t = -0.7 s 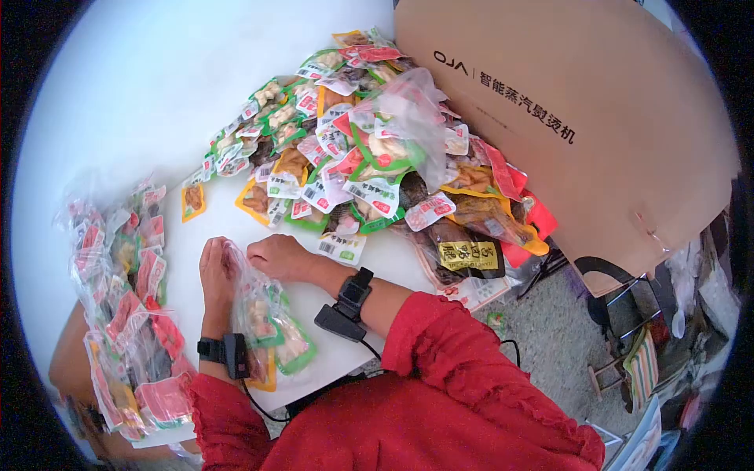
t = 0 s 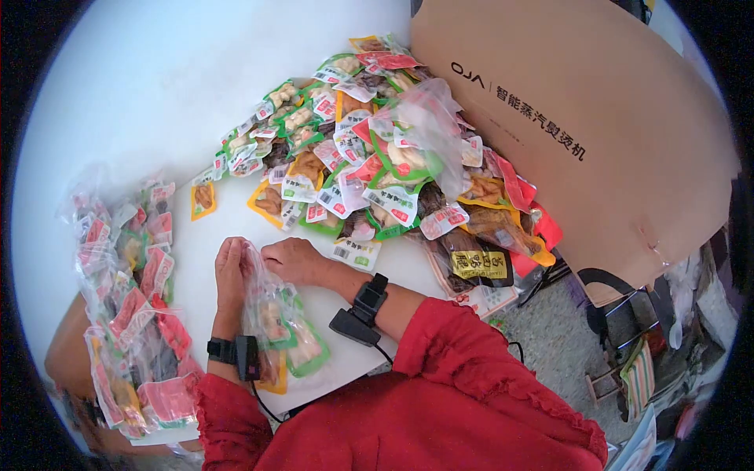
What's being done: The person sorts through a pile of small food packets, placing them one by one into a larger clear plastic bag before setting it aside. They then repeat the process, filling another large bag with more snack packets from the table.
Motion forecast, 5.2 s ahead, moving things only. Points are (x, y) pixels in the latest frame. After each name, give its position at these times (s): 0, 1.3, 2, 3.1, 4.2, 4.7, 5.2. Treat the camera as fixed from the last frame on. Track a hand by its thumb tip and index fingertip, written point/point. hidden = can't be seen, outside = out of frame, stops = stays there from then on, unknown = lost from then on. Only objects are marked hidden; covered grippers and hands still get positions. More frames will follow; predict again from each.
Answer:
clear packet with dark duck leg: hidden hidden hidden hidden (253, 210) (249, 214) (250, 188)
left hand: (236, 239)/(247, 245) (236, 240)/(247, 245) (236, 242)/(246, 248) (235, 244)/(248, 251) (236, 246)/(247, 237) (249, 246)/(252, 235) (236, 243)/(243, 229)
right hand: (266, 264)/(269, 263) (268, 264)/(269, 261) (268, 264)/(268, 262) (342, 244)/(330, 234) (264, 159)/(263, 155) (265, 186)/(256, 186) (270, 186)/(268, 182)

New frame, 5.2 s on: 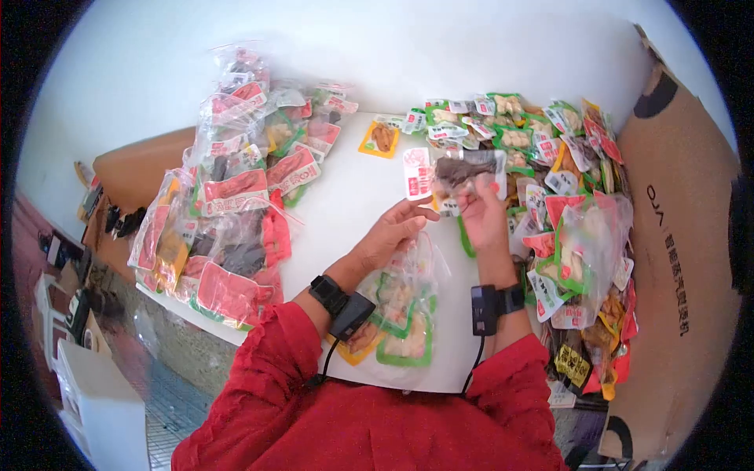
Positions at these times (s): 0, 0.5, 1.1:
clear packet with dark duck leg: (456, 173) (401, 197) (406, 200)
left hand: (420, 214)/(428, 203) (393, 195)/(399, 194) (389, 194)/(400, 193)
right hand: (476, 185)/(476, 180) (445, 200)/(422, 193) (431, 213)/(417, 201)

